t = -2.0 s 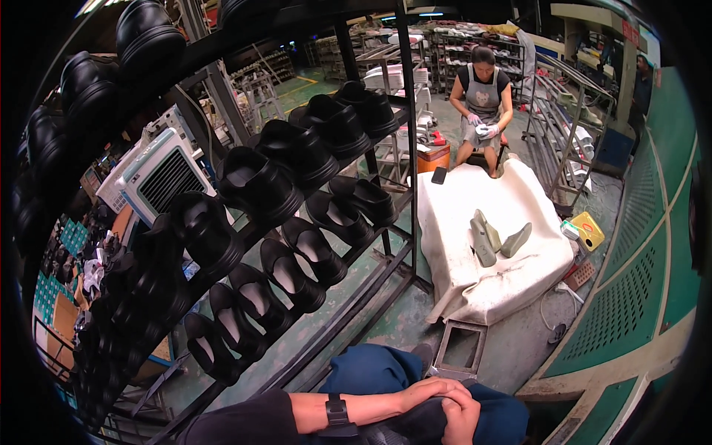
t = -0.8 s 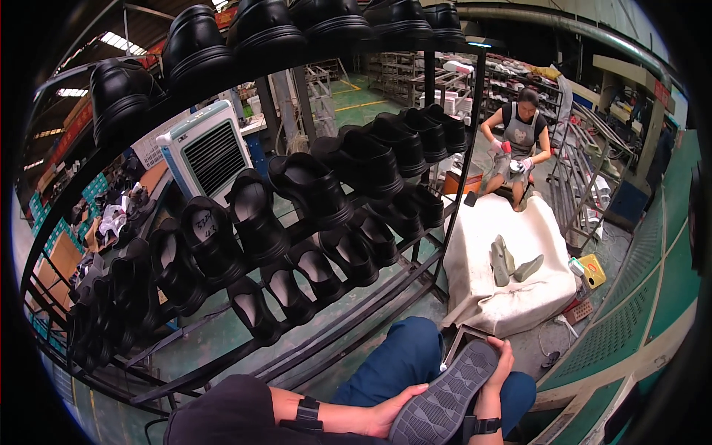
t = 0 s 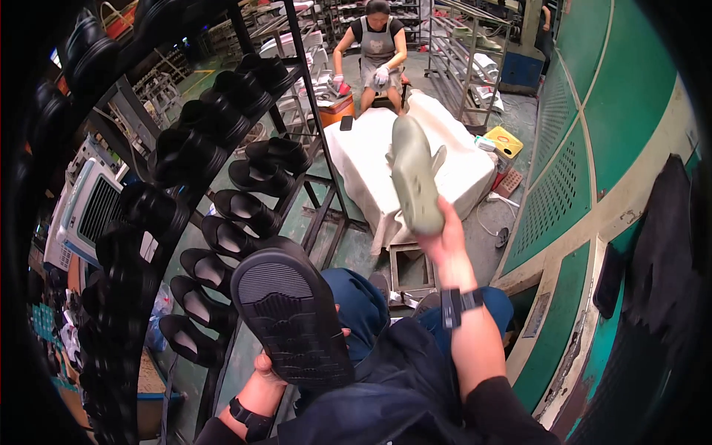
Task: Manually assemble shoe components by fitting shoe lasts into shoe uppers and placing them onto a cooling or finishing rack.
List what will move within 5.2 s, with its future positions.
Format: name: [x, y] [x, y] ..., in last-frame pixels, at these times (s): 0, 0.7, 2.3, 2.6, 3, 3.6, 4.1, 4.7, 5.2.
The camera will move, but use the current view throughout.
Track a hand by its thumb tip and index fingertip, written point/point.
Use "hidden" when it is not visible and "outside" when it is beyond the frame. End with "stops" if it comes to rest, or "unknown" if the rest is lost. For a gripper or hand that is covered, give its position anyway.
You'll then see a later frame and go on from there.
black leather shoe: [291, 317] [299, 363] hidden hidden hidden hidden hidden hidden hidden
black leather shoe: hidden hidden hidden hidden hidden hidden hidden [607, 373] [619, 385]
olive green shoe last: [415, 176] [370, 167] hidden hidden hidden hidden hidden hidden hidden
olive green shoe last: hidden hidden hidden hidden hidden hidden hidden [633, 338] [649, 358]
left hand: [264, 365]/[320, 298] [318, 368]/[309, 365] [215, 318]/[211, 314] [327, 268]/[329, 263] [340, 263]/[340, 259] [367, 267]/[362, 259] [368, 263]/[364, 261] [342, 262]/[342, 253] [402, 301]/[409, 291]
right hand: [442, 197]/[422, 191] [317, 346]/[302, 339] [354, 238]/[346, 239] [594, 206]/[574, 196] [656, 315]/[657, 317] [645, 255]/[656, 247] [640, 249]/[648, 244] [622, 351]/[636, 341] [640, 375]/[637, 374]

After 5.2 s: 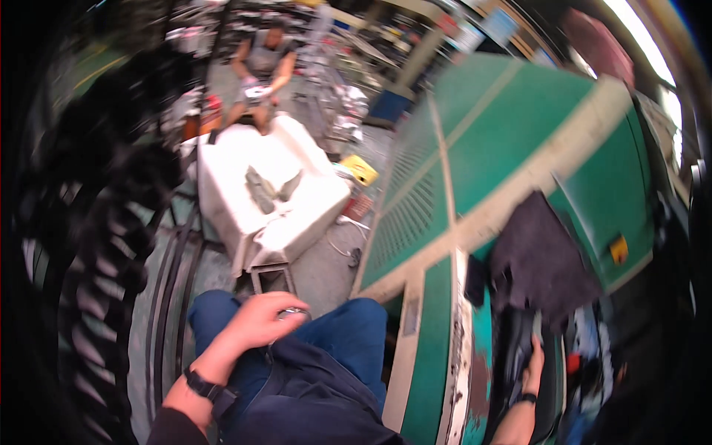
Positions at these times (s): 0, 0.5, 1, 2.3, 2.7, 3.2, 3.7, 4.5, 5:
black leather shoe: [516, 350] [429, 337] [304, 347] [293, 357] [290, 365] [296, 338] [310, 321] [312, 324] [300, 344]
olive green shoe last: [537, 325] [458, 281] hidden hidden hidden hidden hidden hidden hidden
left hand: [302, 320]/[303, 309] [419, 347]/[413, 293] [284, 329]/[302, 335] [291, 283]/[305, 293] [288, 297]/[298, 303] [280, 285]/[296, 277] [265, 298]/[300, 309] [277, 348]/[310, 330] [291, 343]/[288, 332]
right hand: [534, 338]/[531, 339] [521, 293]/[495, 260] [330, 295]/[318, 300] [304, 299]/[287, 299] [301, 302]/[286, 306] [315, 274]/[299, 277] [331, 271]/[315, 270] [344, 269]/[324, 266] [303, 277]/[288, 277]

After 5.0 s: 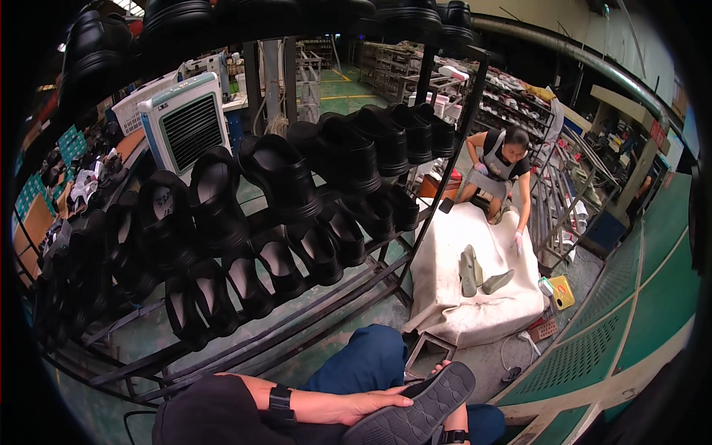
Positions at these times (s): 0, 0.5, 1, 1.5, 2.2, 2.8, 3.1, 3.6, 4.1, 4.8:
black leather shoe: [412, 409] [389, 338] [352, 354] [333, 380] [155, 323] hidden hidden hidden hidden hidden
olive green shoe last: hidden [436, 367] [490, 286] stops
left hand: [411, 401]/[414, 394] [333, 367]/[388, 342] [310, 395]/[325, 312] [350, 410]/[335, 400] [167, 350]/[160, 340] [308, 338]/[304, 335] [390, 350]/[393, 345] [391, 340]/[392, 336] [395, 347]/[396, 341] [426, 398]/[435, 396]
right hand: [462, 363]/[450, 356] [465, 401]/[438, 378] [443, 333]/[424, 325] [359, 382]/[347, 362] [413, 371]/[401, 368] [421, 321]/[410, 312] [603, 365]/[591, 356] unknown

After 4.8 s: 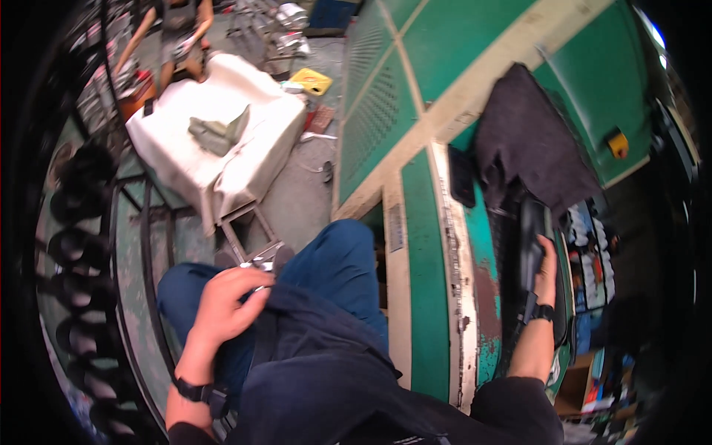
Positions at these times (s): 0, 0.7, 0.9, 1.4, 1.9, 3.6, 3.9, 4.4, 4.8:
black leather shoe: [532, 247] [306, 292] [282, 297] [276, 314] [272, 324] [202, 277] [173, 340] [213, 364] outside
olive green shoe last: hidden hidden hidden hidden hidden [297, 269] [228, 125] [228, 109] [228, 109]
left hand: [263, 291]/[266, 280] [270, 272]/[301, 272] [250, 281]/[273, 280] [252, 232]/[258, 232] [259, 250]/[270, 249] [204, 365]/[219, 291] [190, 406]/[180, 329] [244, 389]/[207, 371] [229, 434]/[230, 441]
right hand: [540, 236]/[534, 233] [332, 211]/[319, 207] [295, 228]/[284, 227] [268, 243]/[254, 248] [263, 250]/[249, 255] [309, 259]/[259, 267] [252, 156]/[233, 161] [216, 322]/[195, 335] [237, 314]/[225, 315]

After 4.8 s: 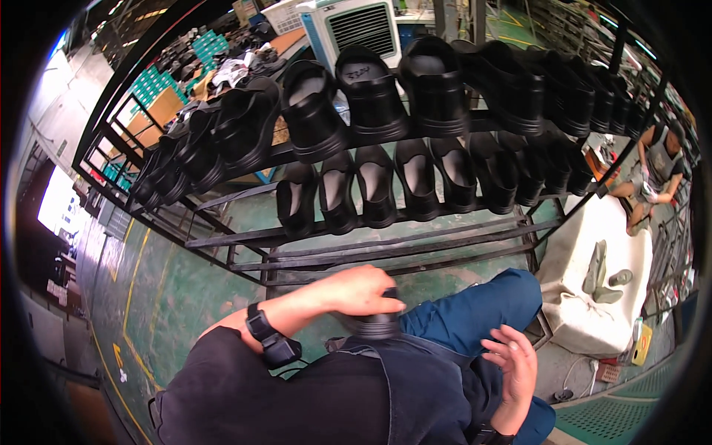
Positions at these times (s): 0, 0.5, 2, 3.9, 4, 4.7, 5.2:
black leather shoe: [373, 311] [263, 211] hidden hidden hidden hidden [298, 198]
black leather shoe: hidden hidden hidden hidden hidden [498, 393] [487, 378]
left hand: [398, 309]/[378, 301] [261, 227]/[257, 216] [525, 283]/[531, 280] [537, 338]/[544, 333] [540, 346]/[547, 343] [517, 366]/[515, 372] [533, 356]/[534, 340]

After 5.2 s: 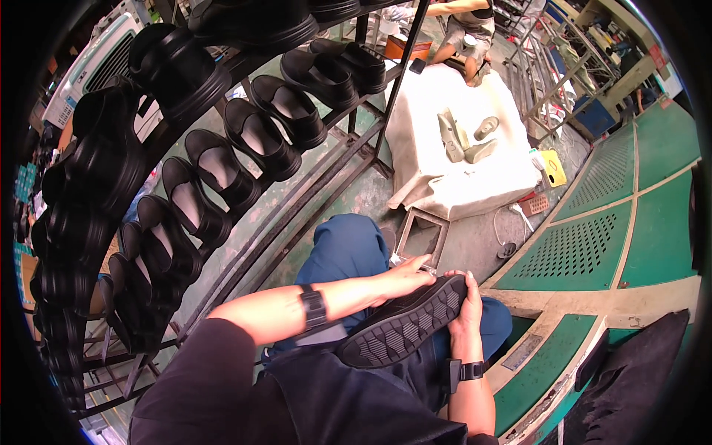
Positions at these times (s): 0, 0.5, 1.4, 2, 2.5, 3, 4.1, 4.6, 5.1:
black leather shoe: [406, 323] [408, 322] [408, 323] [392, 316] [385, 328] [393, 329] [423, 296] [420, 312] [406, 321]
left hand: [433, 279]/[427, 257] [437, 272]/[435, 275] [431, 268]/[433, 270] [436, 246]/[445, 260] [433, 266]/[438, 273] [438, 276]/[448, 285] [396, 274]/[428, 291] [391, 297]/[419, 310] [399, 332]/[402, 296]
right hand: [470, 274]/[455, 275] [471, 277]/[452, 275] [475, 280]/[458, 278] [449, 260]/[434, 260] [436, 279]/[424, 274] [439, 290]/[430, 283] [484, 261]/[468, 252] [487, 267]/[471, 257] [452, 257]/[442, 252]

